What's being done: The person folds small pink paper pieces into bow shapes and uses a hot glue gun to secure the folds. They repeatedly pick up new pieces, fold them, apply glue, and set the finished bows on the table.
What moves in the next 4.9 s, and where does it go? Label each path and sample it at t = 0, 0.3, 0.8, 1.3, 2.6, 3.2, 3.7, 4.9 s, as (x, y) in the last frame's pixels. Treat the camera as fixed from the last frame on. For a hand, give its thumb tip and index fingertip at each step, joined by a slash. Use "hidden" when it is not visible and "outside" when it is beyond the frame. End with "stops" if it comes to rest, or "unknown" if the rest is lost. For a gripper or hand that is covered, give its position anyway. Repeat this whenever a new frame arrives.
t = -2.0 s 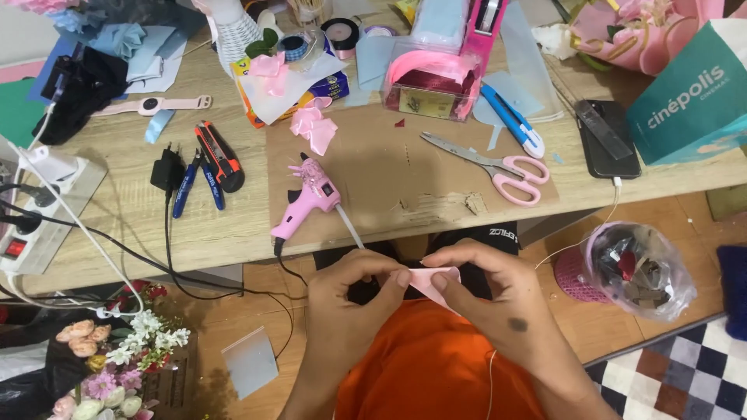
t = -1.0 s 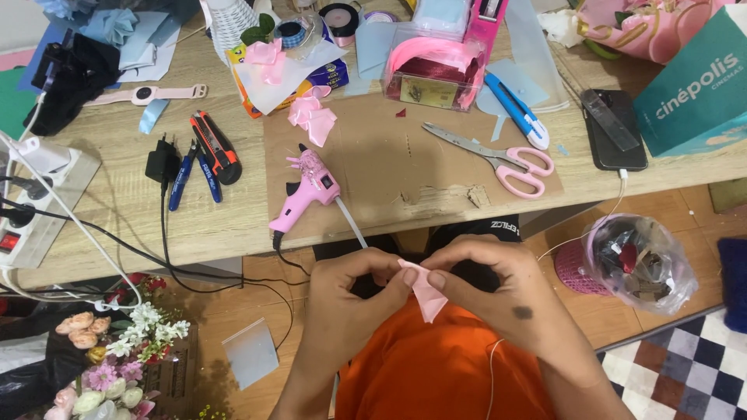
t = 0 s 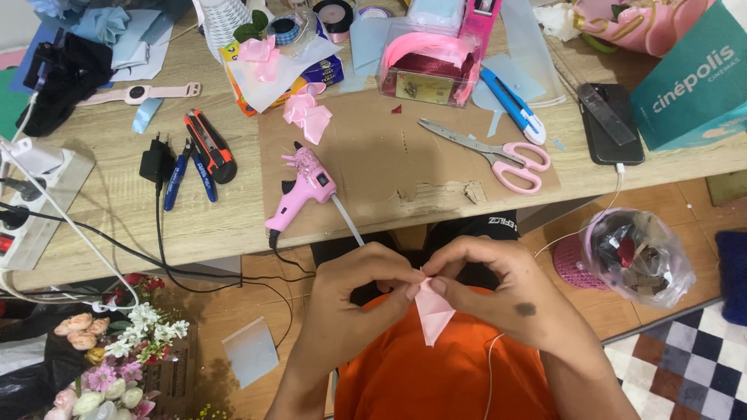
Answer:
folded pink ribbon piece: (432, 310) (433, 313) (435, 324) (434, 326) (438, 294) (427, 273) (431, 271) (434, 268)
left hand: (418, 285)/(425, 279) (410, 288)/(426, 287) (425, 295)/(419, 287) (419, 296)/(409, 269) (416, 288)/(406, 279) (403, 280)/(385, 283) (406, 281)/(392, 290) (422, 277)/(381, 269)
right hand: (429, 283)/(423, 278) (437, 283)/(428, 280) (438, 294)/(427, 296) (433, 294)/(422, 299) (440, 287)/(422, 254) (423, 293)/(420, 244) (419, 285)/(419, 228) (440, 266)/(433, 222)

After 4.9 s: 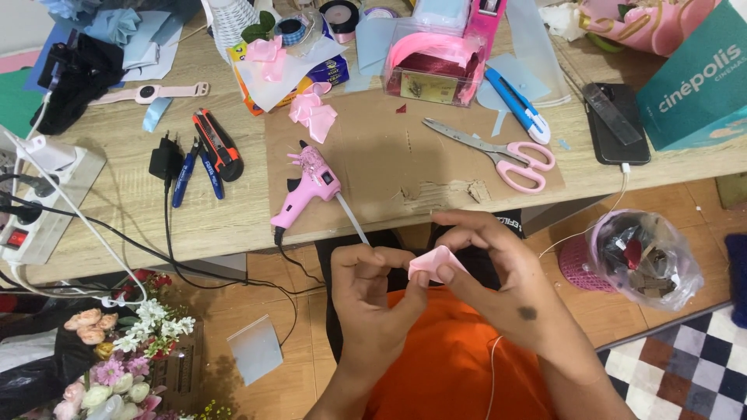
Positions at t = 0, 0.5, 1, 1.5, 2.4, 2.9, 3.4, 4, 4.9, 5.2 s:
pink hot glue gun: (312, 183) (312, 183) (312, 183) (312, 183) (307, 176) (396, 297) (403, 282) (405, 280) (403, 278) (398, 271)
folded pink ribbon piece: (435, 264) (444, 258) (432, 290) (431, 236) (451, 231) (461, 220) (463, 225) stops
left hand: (424, 273)/(382, 264) (425, 271)/(401, 251) (434, 265)/(429, 260) (437, 252)/(432, 231) (309, 200)/(290, 171) (405, 293)/(397, 294) (421, 284)/(403, 276) (423, 282)/(404, 277) (419, 277)/(397, 281) (412, 273)/(388, 281)
right hand: (442, 263)/(435, 219) (444, 253)/(438, 228) (444, 282)/(429, 256) (451, 247)/(456, 213) (468, 228)/(453, 225) (468, 231)/(458, 229) (459, 239)/(446, 220) (457, 238)/(440, 225) (456, 242)/(451, 225) (456, 243)/(450, 229)

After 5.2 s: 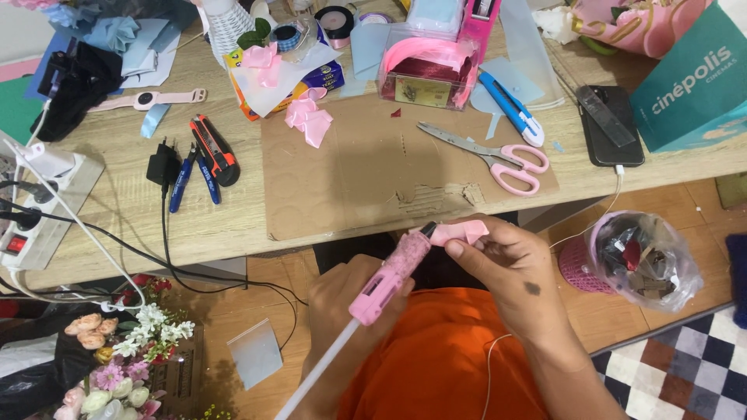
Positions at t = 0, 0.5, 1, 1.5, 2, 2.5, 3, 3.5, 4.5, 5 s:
pink hot glue gun: (390, 275) (300, 181) stops
folded pink ribbon piece: (458, 232) (444, 236) (428, 270) (408, 252) (418, 258) (422, 261) (423, 261) (417, 253) (426, 231) (429, 235)
left hand: (406, 276)/(382, 285) (302, 202)/(285, 176) (387, 292)/(411, 301) (386, 277)/(400, 291) (408, 286)/(410, 292) (418, 295)/(384, 279) (414, 287)/(383, 271) (409, 276)/(381, 258) (424, 263)/(397, 242) (420, 257)/(399, 244)
right hand: (450, 246)/(444, 233) (449, 247)/(455, 207) (429, 280)/(422, 221) (439, 277)/(448, 204) (420, 294)/(426, 274) (429, 290)/(434, 280) (428, 283)/(431, 273) (427, 274)/(458, 255) (435, 257)/(467, 232) (437, 257)/(469, 229)

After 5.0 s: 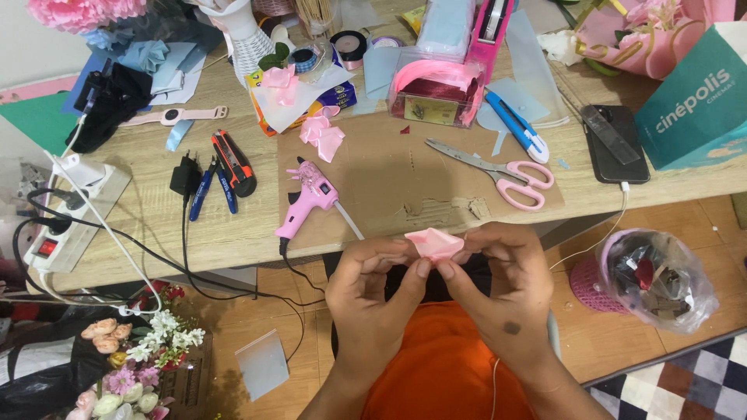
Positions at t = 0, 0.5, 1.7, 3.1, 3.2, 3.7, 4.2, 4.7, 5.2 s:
folded pink ribbon piece: (434, 244) (444, 248) (436, 241) (428, 253) (430, 253) (423, 256) (427, 249) (430, 248) (400, 217)
left hand: (426, 265)/(406, 252) (433, 271)/(407, 254) (434, 261)/(402, 233) (413, 250)/(399, 240) (408, 248)/(399, 242) (417, 253)/(427, 259) (420, 258)/(432, 258) (425, 265)/(427, 278) (391, 223)/(394, 241)
right hand: (442, 265)/(472, 239) (445, 265)/(479, 227) (444, 257)/(464, 219) (443, 272)/(434, 244) (437, 268)/(429, 263) (434, 266)/(439, 279) (440, 261)/(439, 270) (441, 266)/(438, 269) (411, 227)/(420, 238)

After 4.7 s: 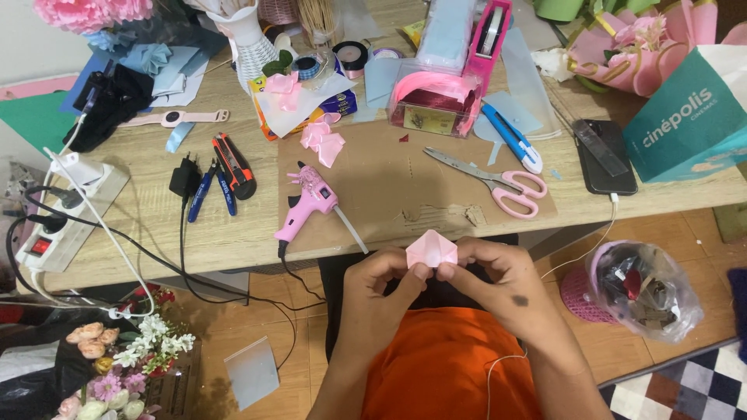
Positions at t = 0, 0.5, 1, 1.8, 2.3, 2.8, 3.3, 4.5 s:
folded pink ribbon piece: (431, 250) (402, 219) (379, 158) (328, 142) (325, 140) (332, 138) (328, 138) (302, 146)
bunch of folded pink ribbon pieces: (321, 139) (321, 139) (321, 139) (321, 139) (321, 136) (328, 135) (328, 138) (306, 149)
left hand: (426, 265)/(428, 279) (393, 225)/(396, 242) (363, 223)/(363, 224) (284, 192)/(294, 204) (331, 154)/(311, 159) (326, 154)/(316, 144) (320, 153)/(321, 133) (298, 159)/(295, 147)
right hand: (441, 268)/(438, 271) (412, 229)/(421, 240) (386, 170)/(394, 182) (339, 148)/(338, 131) (340, 138)/(338, 129) (344, 147)/(331, 118) (339, 143)/(326, 118) (337, 130)/(346, 121)

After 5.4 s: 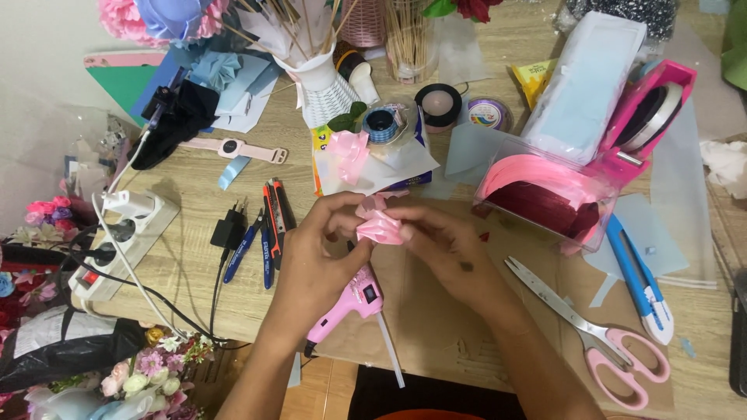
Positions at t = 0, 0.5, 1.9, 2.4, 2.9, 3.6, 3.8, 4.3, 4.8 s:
bunch of folded pink ribbon pieces: (381, 228) (386, 223) (347, 211) (388, 222) (402, 219) (407, 219) (410, 218) (407, 216) (416, 217)
left hand: (375, 245)/(367, 201) (383, 241)/(371, 205) (340, 231)/(328, 202) (380, 240)/(356, 233) (397, 233)/(364, 243) (404, 234)/(381, 235) (404, 235)/(384, 234) (398, 232)/(382, 227) (420, 238)/(397, 227)
right hand: (396, 227)/(377, 208) (393, 236)/(392, 210) (391, 218)/(378, 213) (410, 219)/(404, 206) (414, 216)/(420, 187) (419, 220)/(412, 189) (423, 216)/(417, 189) (425, 213)/(417, 189) (426, 210)/(425, 188)

